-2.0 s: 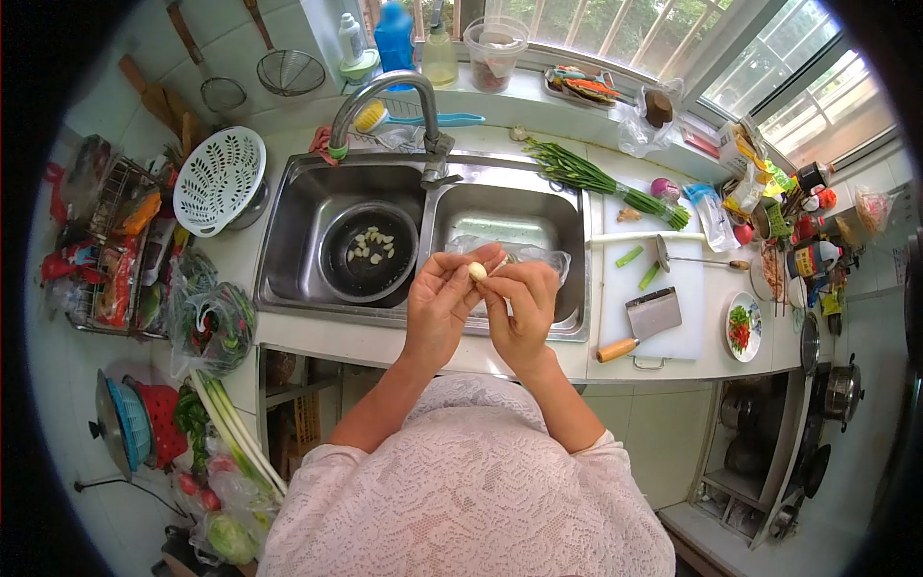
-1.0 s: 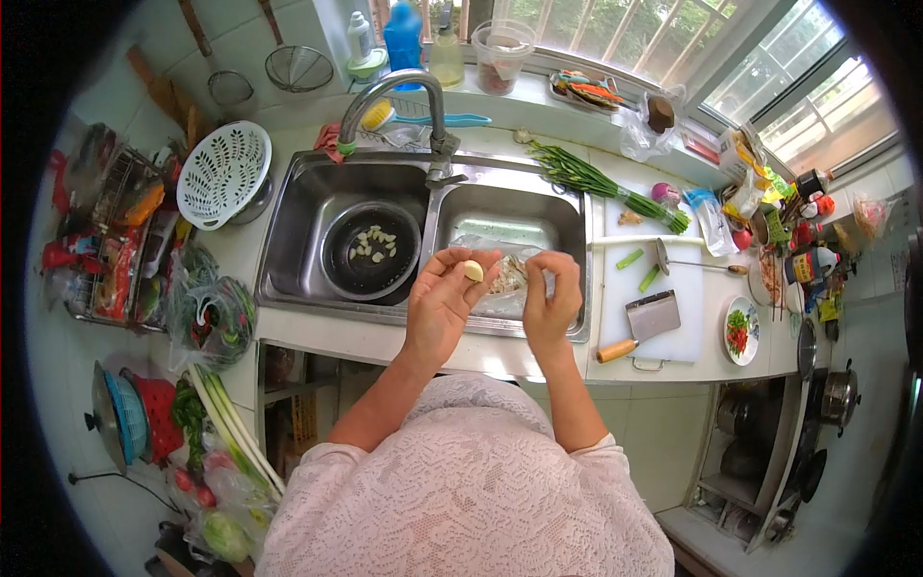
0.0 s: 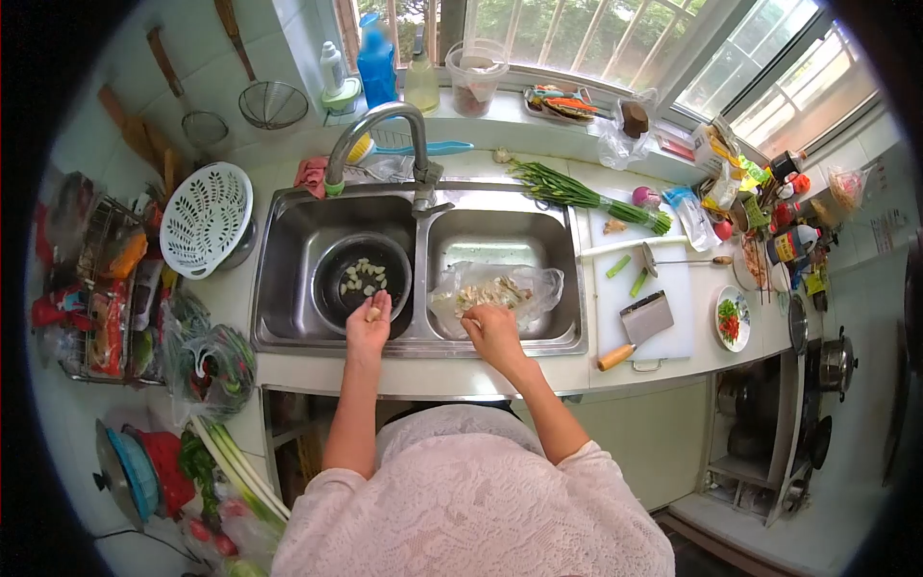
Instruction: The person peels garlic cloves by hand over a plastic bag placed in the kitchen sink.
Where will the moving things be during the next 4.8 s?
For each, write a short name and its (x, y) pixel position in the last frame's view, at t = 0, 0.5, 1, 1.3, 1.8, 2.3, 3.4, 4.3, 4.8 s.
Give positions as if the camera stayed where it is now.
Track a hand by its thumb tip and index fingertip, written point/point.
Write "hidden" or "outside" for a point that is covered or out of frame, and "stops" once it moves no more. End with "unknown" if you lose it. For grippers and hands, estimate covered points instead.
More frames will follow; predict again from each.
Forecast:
small garlic bulb: (502, 156) (502, 156) (491, 162) (485, 166) (481, 247) (487, 262) (496, 278) (510, 284) (498, 289)
left hand: (367, 299)/(373, 293) (400, 291)/(410, 281) (462, 289)/(468, 281) (467, 282)/(474, 274) (474, 253)/(478, 239) (486, 273)/(479, 251) (494, 291)/(494, 286) (501, 291)/(499, 272) (496, 297)/(493, 280)
right hand: (465, 323)/(468, 322) (486, 279)/(489, 269) (505, 169)/(498, 149) (489, 173)/(486, 161) (486, 262)/(488, 241) (498, 278)/(497, 256) (499, 275)/(496, 268) (522, 281)/(510, 274) (504, 297)/(501, 279)

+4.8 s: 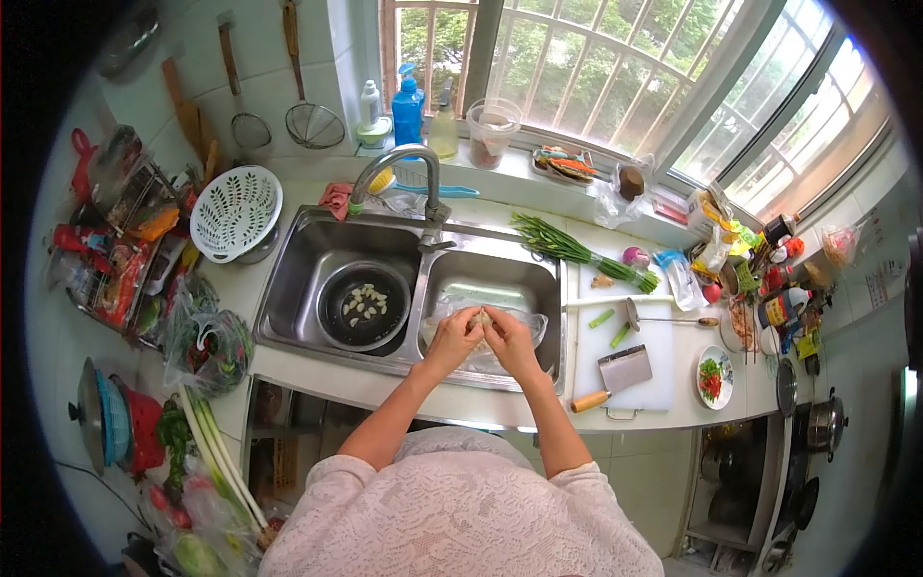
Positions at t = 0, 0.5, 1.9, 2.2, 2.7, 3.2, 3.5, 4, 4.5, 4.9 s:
left hand: (479, 324)/(478, 309) (475, 317)/(483, 320) (466, 332)/(467, 336) (472, 329)/(473, 331) (476, 320)/(479, 313) (476, 324)/(479, 314) (479, 321)/(482, 313) (480, 318)/(485, 313) (477, 325)/(483, 322) (478, 320)/(481, 322)
right hand: (486, 326)/(486, 310) (484, 333)/(488, 314) (471, 341)/(473, 330) (478, 330)/(483, 321) (516, 314)/(509, 320) (487, 326)/(486, 326) (487, 327)/(486, 321) (489, 323)/(487, 321) (488, 328)/(486, 327) (483, 326)/(479, 329)

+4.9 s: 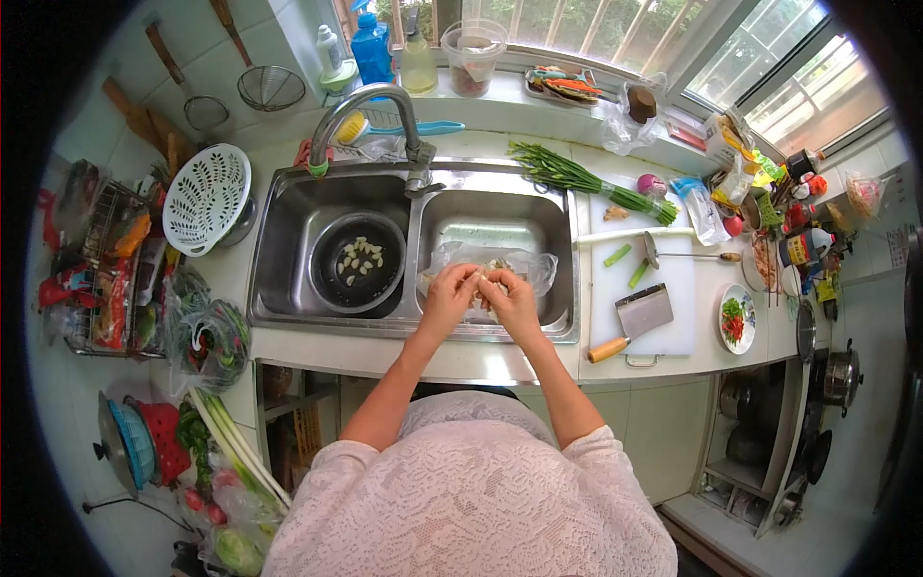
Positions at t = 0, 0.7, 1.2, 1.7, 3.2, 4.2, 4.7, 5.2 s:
small garlic bulb: (479, 281) (486, 289) (491, 273) (495, 266) hidden hidden hidden hidden
left hand: (476, 275)/(480, 276) (481, 268)/(482, 289) (484, 252)/(485, 281) (495, 255)/(492, 261) (482, 276)/(481, 279) (482, 284)/(490, 284) (471, 280)/(476, 279) (473, 279)/(474, 277)
right hand: (482, 282)/(478, 285) (488, 279)/(484, 292) (496, 264)/(491, 284) (501, 260)/(494, 273) (495, 285)/(492, 290) (494, 290)/(490, 291) (494, 274)/(494, 271) (483, 278)/(483, 275)

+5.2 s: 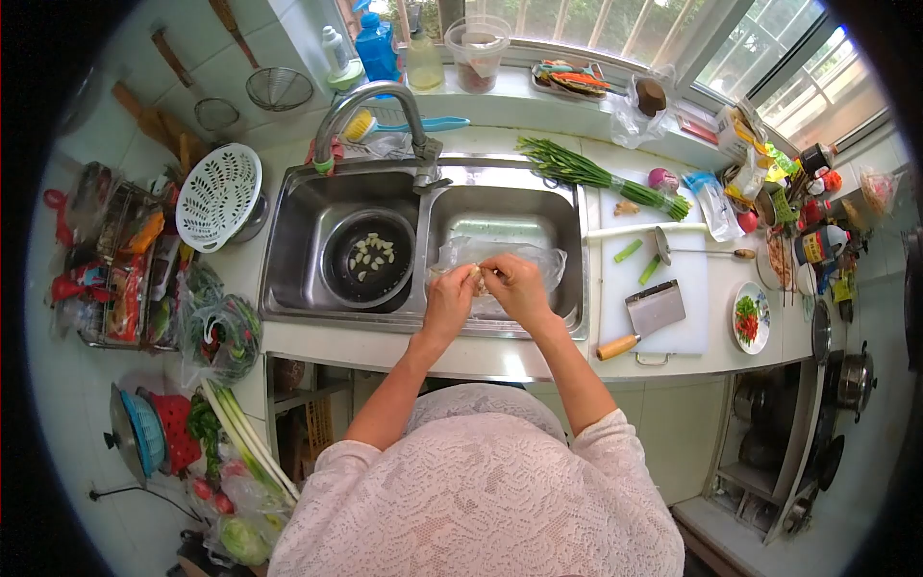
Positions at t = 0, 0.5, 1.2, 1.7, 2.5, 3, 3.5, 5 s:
garlic clove: (477, 270) (471, 266) (465, 254) (468, 259) (455, 251) (468, 263) (471, 270) (458, 273)
left hand: (477, 273)/(478, 271) (472, 266)/(480, 268) (460, 256)/(470, 252) (466, 258)/(476, 256) (452, 252)/(459, 250) (459, 269)/(464, 258) (465, 267)/(469, 261) (459, 277)/(462, 270)
right hand: (486, 272)/(486, 269) (478, 266)/(482, 262) (481, 259)/(485, 254) (477, 258)/(480, 256) (482, 264)/(483, 262) (478, 268)/(477, 268) (483, 269)/(481, 266) (463, 268)/(468, 270)

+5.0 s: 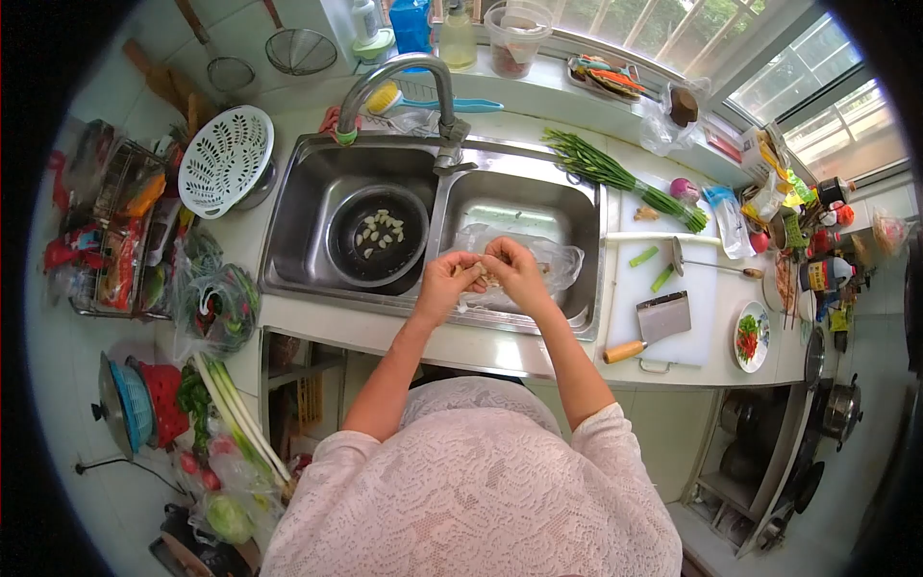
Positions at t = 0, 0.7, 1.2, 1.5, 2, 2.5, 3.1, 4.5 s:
garlic clove: (479, 264) (475, 266) (474, 261) (472, 263) (461, 262) (451, 267) (428, 276) (498, 267)
left hand: (479, 268)/(482, 261) (472, 265)/(478, 264) (471, 261)/(474, 257) (468, 262)/(468, 259) (454, 259)/(457, 257) (446, 265)/(449, 263) (426, 275)/(429, 274) (495, 266)/(500, 258)
right hand: (485, 260)/(490, 263) (481, 277)/(486, 278) (499, 254)/(501, 253) (478, 260)/(479, 265) (473, 256)/(474, 260) (463, 258)/(462, 261) (439, 275)/(441, 279) (510, 268)/(510, 271)

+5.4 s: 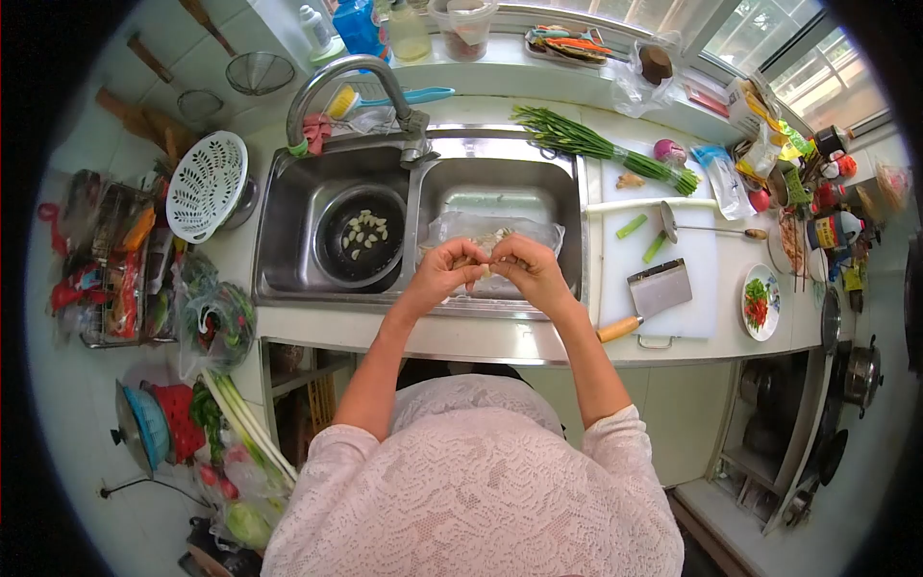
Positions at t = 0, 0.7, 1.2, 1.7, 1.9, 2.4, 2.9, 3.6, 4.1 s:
garlic clove: (486, 267) (418, 262) (390, 252) (404, 250) (404, 252) (393, 252) (340, 251) hidden hidden
left hand: (481, 268)/(484, 260) (417, 268)/(418, 264) (385, 249)/(388, 245) (401, 251)/(406, 245) (402, 252)/(412, 243) (386, 259)/(395, 240) (332, 239)/(341, 221) (388, 247)/(407, 241) (414, 263)/(429, 261)
right hand: (494, 267)/(496, 261) (426, 271)/(430, 266) (466, 245)/(467, 240) (410, 258)/(412, 254) (411, 257)/(413, 252) (399, 260)/(402, 251) (384, 261)/(386, 260) (399, 254)/(400, 254) (420, 266)/(423, 263)

